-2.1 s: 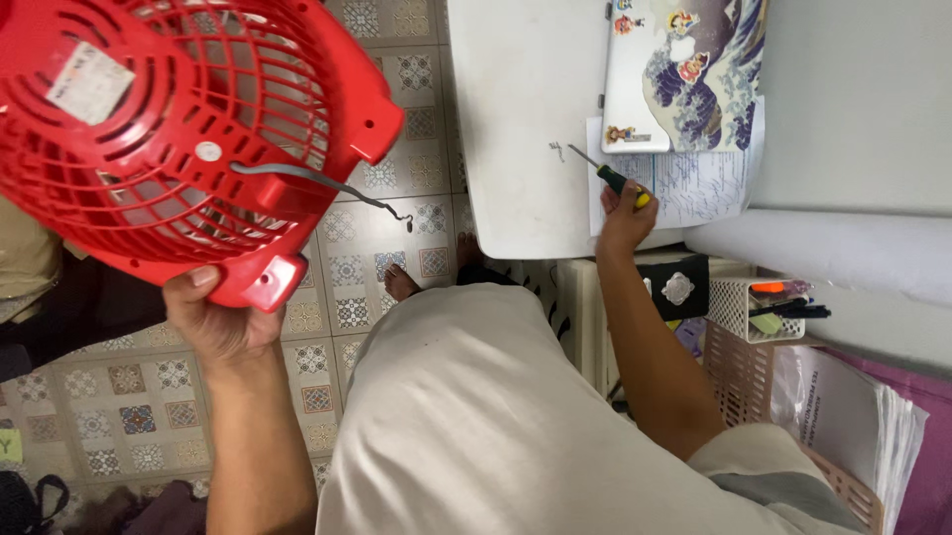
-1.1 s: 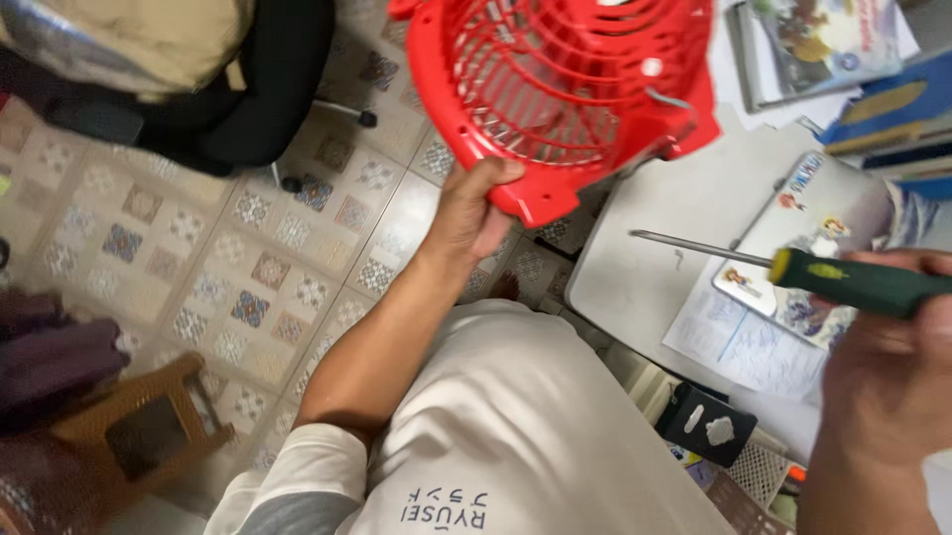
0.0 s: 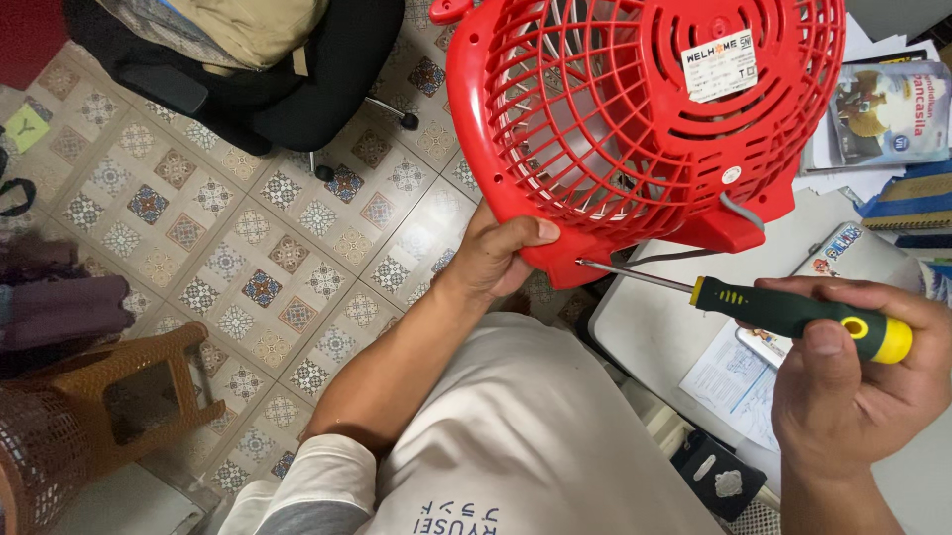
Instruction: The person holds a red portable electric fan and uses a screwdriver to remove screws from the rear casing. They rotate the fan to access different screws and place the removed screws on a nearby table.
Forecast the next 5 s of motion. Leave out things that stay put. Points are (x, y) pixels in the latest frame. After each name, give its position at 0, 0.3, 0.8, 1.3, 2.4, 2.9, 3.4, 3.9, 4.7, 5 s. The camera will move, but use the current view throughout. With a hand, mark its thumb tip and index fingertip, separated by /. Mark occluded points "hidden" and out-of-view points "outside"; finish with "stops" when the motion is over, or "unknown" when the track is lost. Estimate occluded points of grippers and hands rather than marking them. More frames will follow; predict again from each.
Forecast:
red portable fan: (647, 111) (645, 113) (654, 126) (650, 121) (609, 107) (586, 94) (580, 88) (563, 85) stops
green and yellow screwdriver: (751, 303) (738, 313) (647, 333) (640, 311) (637, 267) (651, 238) (620, 250) (606, 252) (621, 255) (621, 251)
left hand: (544, 230)/(561, 163) (547, 232)/(561, 162) (561, 250)/(577, 170) (553, 245)/(572, 171) (554, 232)/(571, 170) (549, 210)/(549, 139) (538, 215)/(542, 153) (528, 214)/(533, 151) (522, 216)/(533, 154) (523, 219)/(525, 155)
right hand: (821, 330)/(836, 317) (795, 345)/(838, 333) (672, 418)/(686, 369) (670, 372)/(682, 323) (653, 288)/(670, 191) (665, 254)/(674, 164) (657, 285)/(668, 234) (644, 296)/(629, 251) (650, 305)/(695, 258) (662, 302)/(720, 282)

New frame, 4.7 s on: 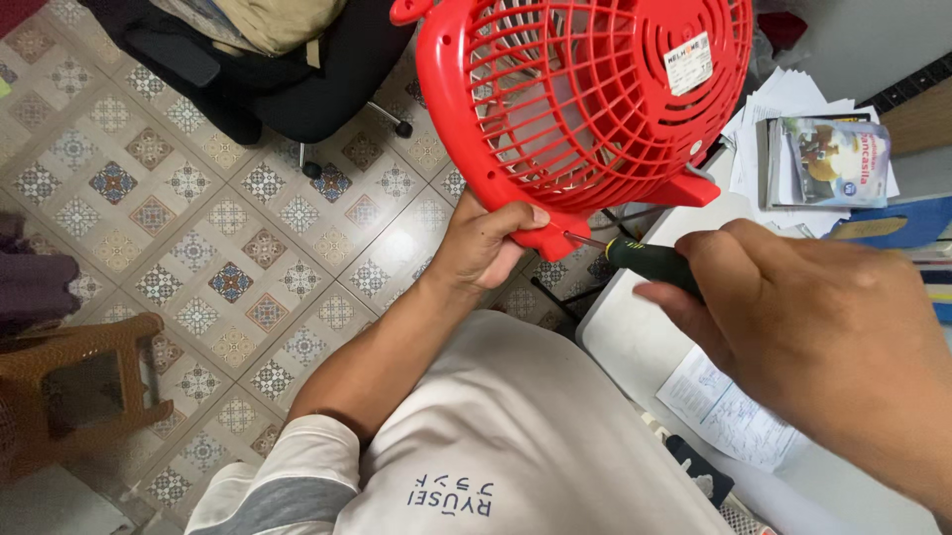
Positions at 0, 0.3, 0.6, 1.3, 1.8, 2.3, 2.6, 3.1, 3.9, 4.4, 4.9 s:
red portable fan: (585, 98) (590, 100) (579, 103) (582, 104) (577, 107) (565, 101) (565, 102) (554, 99) (493, 88) (490, 81) (493, 79)
green and yellow screwdriver: (637, 257) (634, 255) (627, 260) (620, 254) (617, 259) (603, 250) (621, 249) (628, 255) (804, 220) (759, 191) (734, 172)
left hand: (539, 216)/(554, 160) (539, 218)/(547, 159) (541, 220)/(550, 167) (542, 221)/(546, 160) (541, 225)/(536, 156) (536, 222)/(532, 156) (537, 225)/(534, 157) (533, 225)/(531, 163) (448, 239)/(455, 160) (453, 239)/(463, 182) (469, 242)/(483, 163)
right hand: (660, 305)/(704, 265) (668, 304)/(723, 290) (654, 292)/(709, 279) (671, 293)/(656, 249) (686, 303)/(670, 276) (664, 294)/(639, 243) (611, 265)/(648, 271) (627, 277)/(662, 268) (813, 254)/(817, 214) (790, 254)/(780, 212) (739, 202)/(762, 186)

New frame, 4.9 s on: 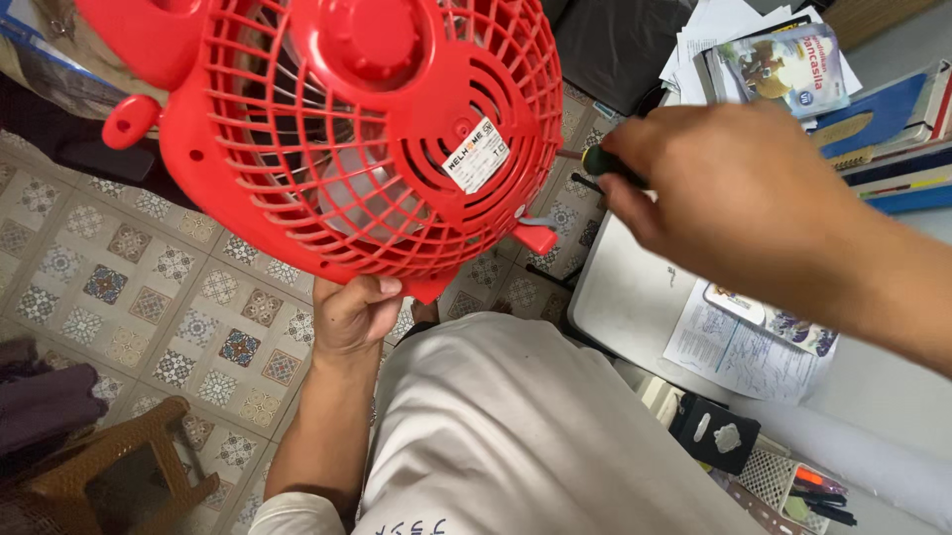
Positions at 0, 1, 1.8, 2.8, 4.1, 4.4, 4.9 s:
red portable fan: (357, 126) (370, 134) (412, 133) (443, 144) stops
green and yellow screwdriver: (599, 160) (596, 176) (722, 297) (667, 316) (681, 325) (679, 320) (674, 331)
small metal screw: hidden hidden hidden (653, 253) (660, 280) (663, 277) (657, 288)
left hand: (388, 287)/(377, 208) (393, 288)/(378, 207) (392, 276)/(384, 196) (411, 274)/(407, 205) (421, 274)/(424, 215) (418, 273)/(426, 226) (416, 272)/(423, 223)
right hand: (611, 190)/(631, 167) (610, 198)/(629, 183) (724, 297)/(718, 294) (663, 319)/(673, 315) (677, 331)/(685, 326) (673, 324)/(681, 323) (669, 335)/(679, 331)

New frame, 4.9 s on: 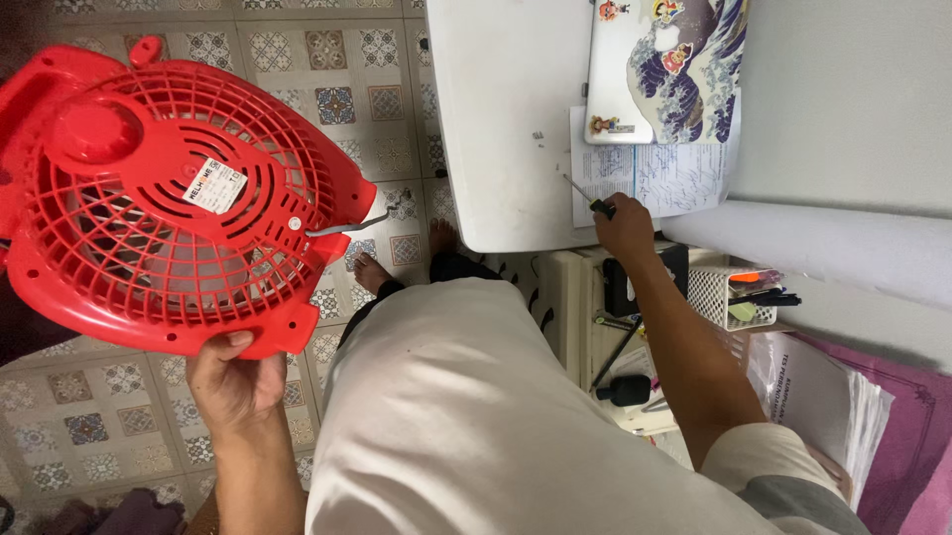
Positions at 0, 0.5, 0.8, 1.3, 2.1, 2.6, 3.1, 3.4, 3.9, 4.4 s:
red portable fan: (178, 202) (176, 199) (181, 200) (267, 205) (316, 235) (295, 261) (301, 256) (293, 256) stops
green and yellow screwdriver: (599, 207) (599, 201) (607, 200) (661, 163) (294, 218) (87, 251) (93, 227) (110, 211) (86, 229) (93, 230)
small metal screw: (562, 174) (563, 166) (565, 165) (553, 128) (207, 242) (112, 253) (119, 233) (128, 223) (116, 234) (120, 237)
left hand: (242, 340)/(220, 289) (242, 339)/(217, 285) (250, 338)/(221, 279) (282, 340)/(275, 271) (320, 377)/(298, 303) (300, 394)/(292, 312) (302, 388)/(305, 318) (297, 390)/(297, 321) (294, 393)/(294, 311) (297, 389)/(299, 318)
right hand: (595, 214)/(605, 204) (594, 209)/(603, 201) (603, 207)/(611, 196) (663, 190)/(673, 168) (317, 256)/(271, 189) (130, 279)/(48, 225) (121, 250)/(57, 198) (144, 233)/(82, 185) (116, 246)/(47, 204) (130, 248)/(52, 207)

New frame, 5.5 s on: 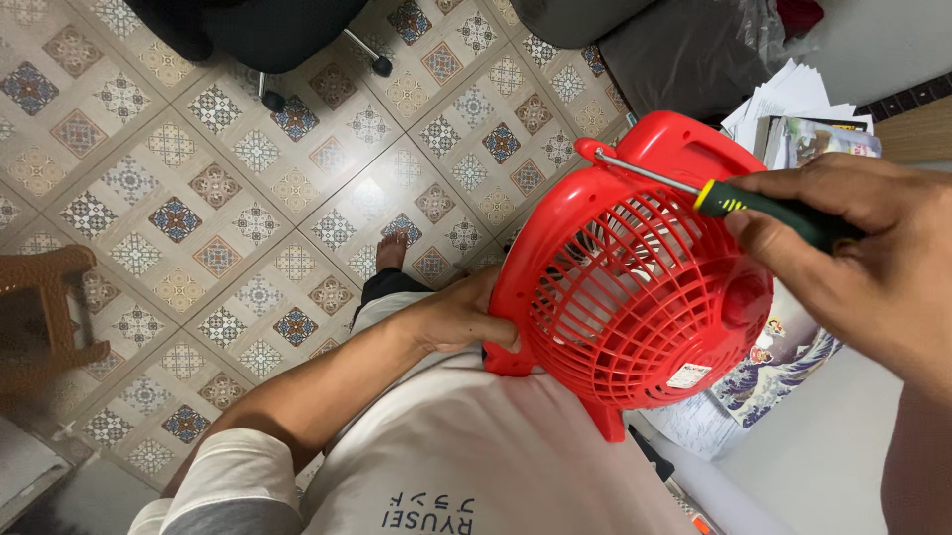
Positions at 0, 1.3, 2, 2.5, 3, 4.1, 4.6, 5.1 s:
red portable fan: (631, 273) (628, 269) (622, 263) (629, 324) (625, 319) (686, 350) (457, 307) (387, 277)
green and yellow screwdriver: (736, 204) (743, 197) (804, 184) (847, 169) (779, 170) (818, 272) (742, 331) (613, 346)
small metal screw: (598, 155) (604, 149) (652, 126) (790, 61) hidden hidden hidden hidden
left hand: (516, 341)/(558, 287) (517, 337)/(560, 292) (501, 332)/(544, 274) (480, 360)/(538, 313) (489, 178)/(563, 214) (681, 225)/(758, 203) (414, 202)/(424, 148) (346, 212)/(355, 187)
right hand: (745, 217)/(742, 178) (754, 202)/(750, 182) (811, 203)/(820, 171) (869, 200)/(858, 172) (801, 192)/(793, 164) (860, 305)/(837, 287) (735, 341)/(729, 336) (605, 336)/(604, 344)

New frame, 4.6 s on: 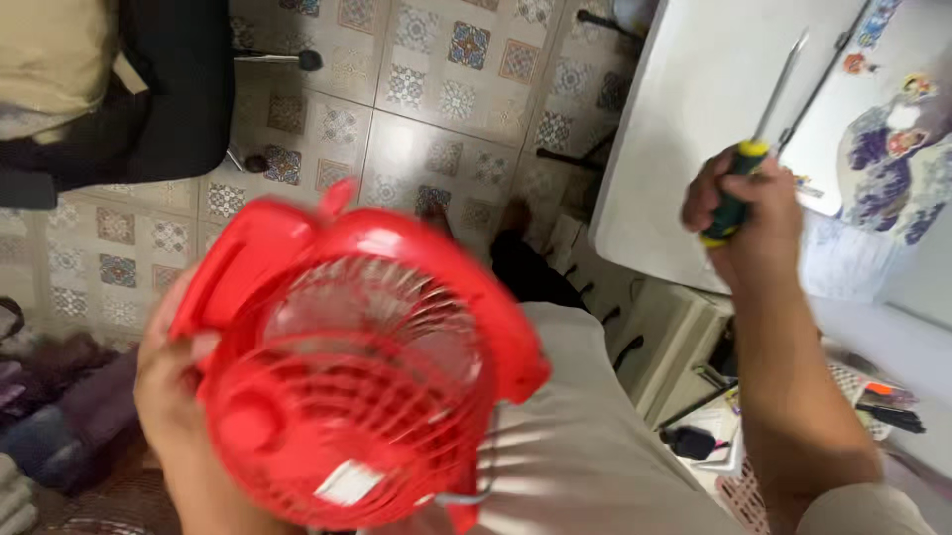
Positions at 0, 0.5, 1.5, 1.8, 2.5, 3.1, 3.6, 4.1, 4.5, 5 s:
red portable fan: (357, 372) (344, 337) (396, 216) (375, 220) (403, 249) (429, 300) (399, 348) (385, 354) (367, 363) (372, 339)
green and yellow screwdriver: (744, 166) (646, 231) (533, 276) (522, 263) (545, 259) (544, 193) (399, 266) (363, 252) (365, 275) (417, 308)
left hand: (210, 342)/(220, 259) (246, 329)/(261, 287) (344, 224)/(353, 206) (320, 225)/(324, 210) (325, 219)/(333, 216) (373, 237)/(407, 213) (345, 256)/(389, 234) (354, 249)/(379, 238) (344, 241)/(363, 250) (335, 236)/(348, 253)
right hand: (739, 187)/(729, 183) (630, 226)/(634, 235) (522, 268)/(522, 270) (517, 254)/(516, 261) (555, 238)/(555, 238) (511, 201)/(516, 198) (378, 288)/(379, 277) (336, 264)/(339, 254) (337, 278)/(333, 263) (412, 327)/(403, 290)

